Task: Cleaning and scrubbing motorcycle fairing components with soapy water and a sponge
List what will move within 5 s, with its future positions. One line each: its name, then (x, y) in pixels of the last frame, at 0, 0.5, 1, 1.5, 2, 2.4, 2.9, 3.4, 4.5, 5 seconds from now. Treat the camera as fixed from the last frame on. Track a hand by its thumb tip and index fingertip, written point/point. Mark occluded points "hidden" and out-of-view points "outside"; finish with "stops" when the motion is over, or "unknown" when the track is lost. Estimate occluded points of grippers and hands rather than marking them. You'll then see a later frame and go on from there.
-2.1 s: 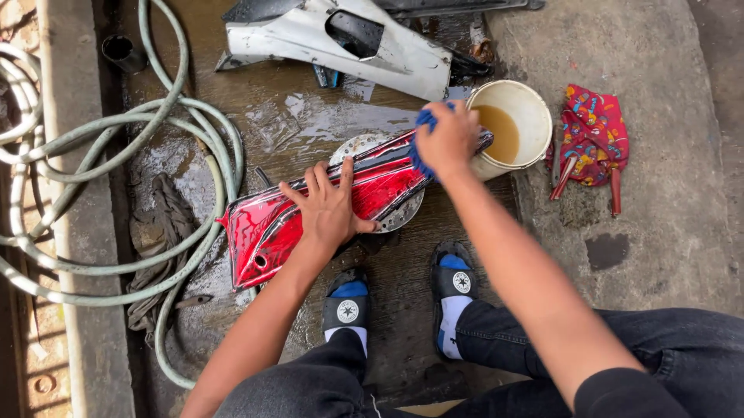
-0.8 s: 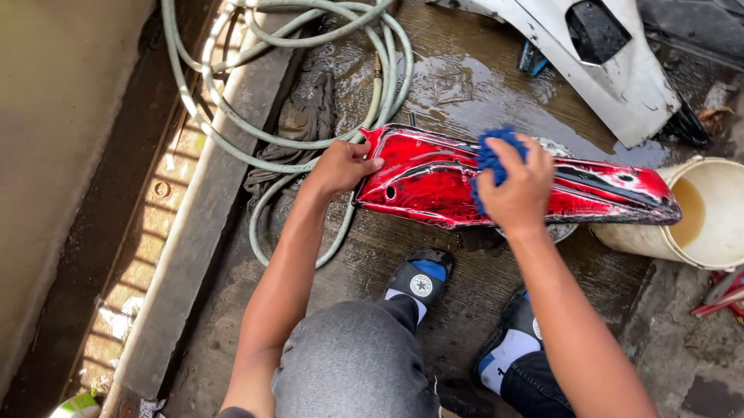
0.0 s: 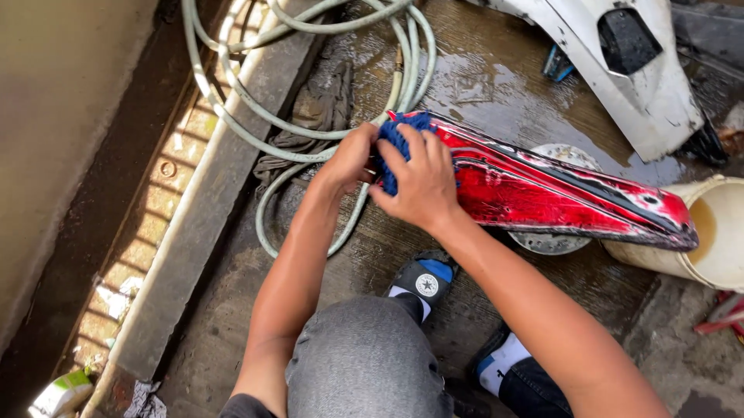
red motorcycle fairing panel with black underside: (529, 193) (517, 184) (538, 179) (539, 180) (521, 195) (490, 177) (509, 173) (526, 185) (519, 180) (518, 183)
blue microfiber sponge: (399, 145) (548, 188) (442, 136) (418, 115) (627, 202) (619, 187) (583, 158) (557, 157) outside (617, 169)
left hand: (381, 127)/(387, 142) (390, 165)/(384, 137) (429, 164)/(385, 123) (432, 169)/(390, 120) (442, 165)/(417, 111) (415, 163)/(393, 117) (421, 162)/(401, 114) (439, 172)/(414, 114) (428, 187)/(403, 115) (435, 176)/(409, 108)
right hand: (380, 182)/(382, 142) (535, 190)/(547, 166) (433, 160)/(431, 131) (424, 134)/(416, 109) (619, 205)/(628, 184) (672, 151)/(633, 149) (556, 169)/(576, 147) (542, 169)/(553, 152) outside (591, 180)/(604, 158)

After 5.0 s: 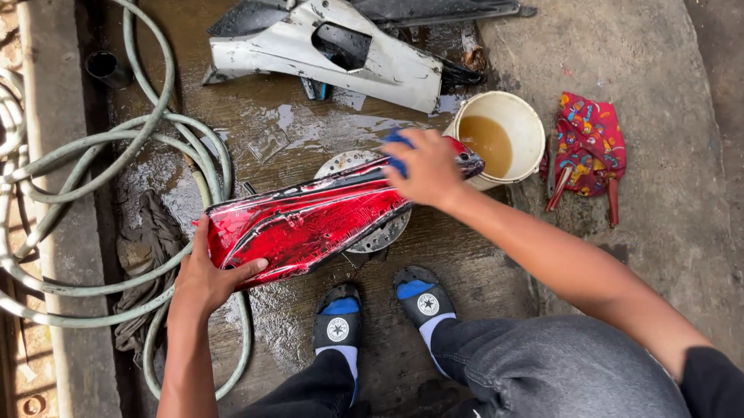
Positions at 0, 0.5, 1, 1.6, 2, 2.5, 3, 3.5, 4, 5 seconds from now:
red motorcycle fairing panel with black underside: (337, 212) (351, 212) (359, 197) (362, 198) (357, 202) (337, 207) (344, 218) stops
blue microfiber sponge: (399, 151) (364, 191) (180, 272) (185, 249) (371, 198) (544, 121) (626, 106) (645, 113) (594, 117) (680, 217)
left hand: (264, 257)/(207, 216) (237, 239)/(206, 214) (148, 243)/(185, 221) (152, 248)/(180, 224) (253, 238)/(220, 226) (232, 234)/(212, 230) (296, 175)/(254, 136) (550, 66)/(540, 76) (522, 87)/(520, 101) (616, 150)/(601, 158)
right hand: (389, 171)/(384, 150) (396, 192)/(390, 159) (248, 254)/(221, 237) (234, 227)/(222, 208) (402, 181)/(396, 162) (535, 75)/(504, 93) (581, 86)/(556, 80) (572, 74)/(555, 81) (540, 88)/(532, 101) (608, 212)/(606, 205)

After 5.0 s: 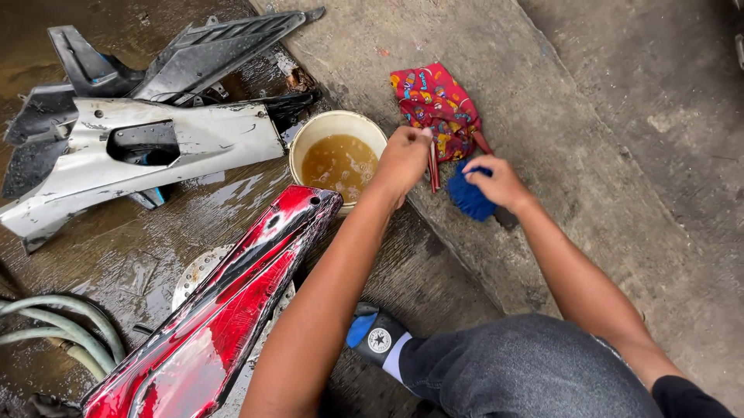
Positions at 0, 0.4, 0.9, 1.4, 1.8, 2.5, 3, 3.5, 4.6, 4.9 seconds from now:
blue microfiber sponge: (472, 192) (455, 214) stops
red patterned cloth: (438, 108) (433, 111) (452, 77) (437, 63) (412, 93) (437, 109) (399, 103) (375, 107) (379, 89) (295, 73)
left hand: (427, 130)/(428, 138) (415, 124)/(414, 128) (408, 109)/(402, 112) (428, 88)/(400, 68) (374, 86)/(385, 91) (422, 111)/(377, 87) (335, 99)/(359, 90) (243, 121)/(351, 110) (359, 137)/(340, 69) (175, 164)/(205, 105)
right hand: (471, 174)/(466, 168) (453, 125)/(465, 113) (477, 87)/(487, 75) (462, 102)/(469, 76) (460, 96)/(473, 92) (456, 95)/(459, 64) (403, 85)/(415, 46) (370, 85)/(357, 54) (375, 48)/(365, 31) (277, 41)/(299, 65)

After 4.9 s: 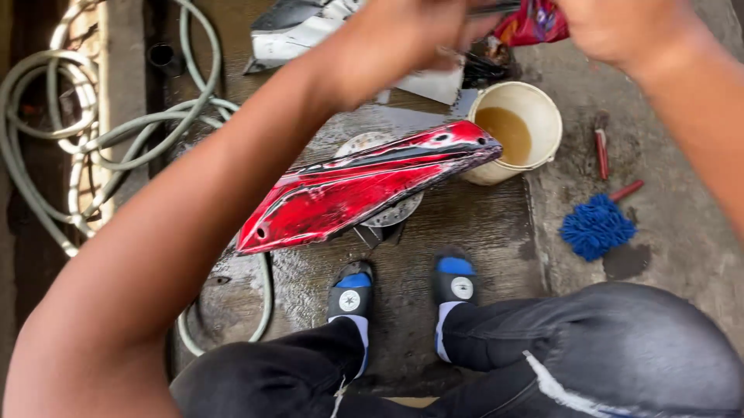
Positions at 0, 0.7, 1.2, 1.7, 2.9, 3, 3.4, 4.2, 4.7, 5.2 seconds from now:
red motorcycle fairing panel with black underside: (360, 189) (345, 185) (343, 189) (346, 188) (348, 185) (347, 184) (340, 186) (346, 172) (315, 167) (263, 179)
red patterned cloth: (532, 21) hidden hidden hidden hidden hidden hidden hidden hidden (313, 90)
left hand: (485, 24)/outside (329, 248)/(319, 166) (325, 249)/(315, 167) (325, 248)/(315, 167) (325, 246)/(316, 167) (324, 245)/(316, 166) (326, 247)/(314, 167) (222, 186)/(228, 183) (188, 166)/(197, 155) (207, 122)/(211, 99)
right hand: outside/(553, 11) (363, 160)/(361, 141) (414, 137)/(406, 118) (426, 151)/(426, 130) (391, 172)/(383, 154) (430, 153)/(429, 131) (356, 159)/(356, 138) (334, 163)/(329, 137) (203, 217)/(183, 183) (319, 116)/(316, 68)

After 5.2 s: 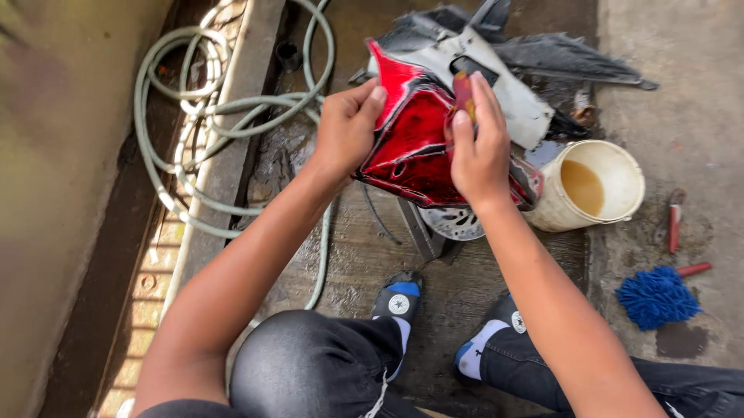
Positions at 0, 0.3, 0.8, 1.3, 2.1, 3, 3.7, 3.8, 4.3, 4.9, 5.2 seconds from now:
red motorcycle fairing panel with black underside: (430, 139) (482, 150) (490, 173) (497, 166) (468, 159) (447, 156) (491, 173) (500, 186) (517, 180) (488, 131) (474, 125)
red patterned cloth: (464, 95) (516, 75) (528, 116) (510, 148) (487, 189) (449, 167) (535, 135) (541, 116) (548, 181) (604, 164) (518, 159)
left hand: (379, 97)/(379, 84) (482, 112)/(500, 82) (491, 134)/(511, 146) (504, 123)/(505, 150) (415, 102)/(425, 126) (390, 109)/(396, 134) (509, 126)/(495, 157) (519, 143)/(503, 172) (518, 178)/(488, 184) (494, 96)/(443, 113) (495, 140)/(429, 114)
right hand: (462, 116)/(472, 80) (505, 109)/(500, 62) (512, 145)/(517, 107) (519, 162)/(526, 123) (500, 207)/(503, 180) (448, 180)/(443, 155) (521, 172)/(518, 133) (540, 144)/(513, 110) (573, 154)/(559, 137) (652, 166)/(642, 121) (484, 156)/(516, 123)

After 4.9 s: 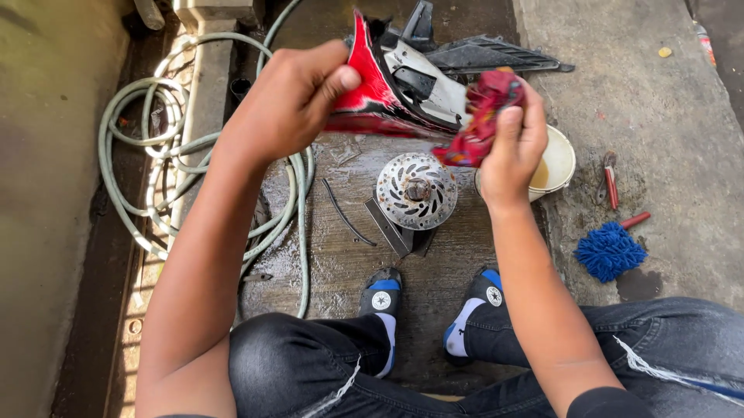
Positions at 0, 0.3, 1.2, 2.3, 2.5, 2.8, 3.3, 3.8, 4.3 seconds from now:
red motorcycle fairing panel with black underside: (372, 102) (364, 100) (422, 172) (413, 174) (414, 176) (414, 179) (410, 179) (414, 176) (411, 185)
red patterned cloth: (482, 116) (409, 123) (342, 202) (387, 173) (354, 153) (390, 170) (381, 189) (396, 195) (476, 195)
left hand: (364, 71)/(334, 94) (377, 108)/(330, 100) (332, 199)/(316, 177) (322, 193)/(305, 163) (321, 191)/(319, 174) (325, 195)/(319, 186) (320, 190)/(314, 183) (386, 211)/(388, 156) (386, 211)/(393, 176)
right hand: (511, 108)/(503, 77) (380, 126)/(400, 94) (347, 205)/(339, 195) (387, 176)/(380, 158) (349, 178)/(344, 153) (401, 188)/(384, 171) (401, 196)/(376, 195) (403, 200)/(387, 194) (490, 197)/(474, 198)

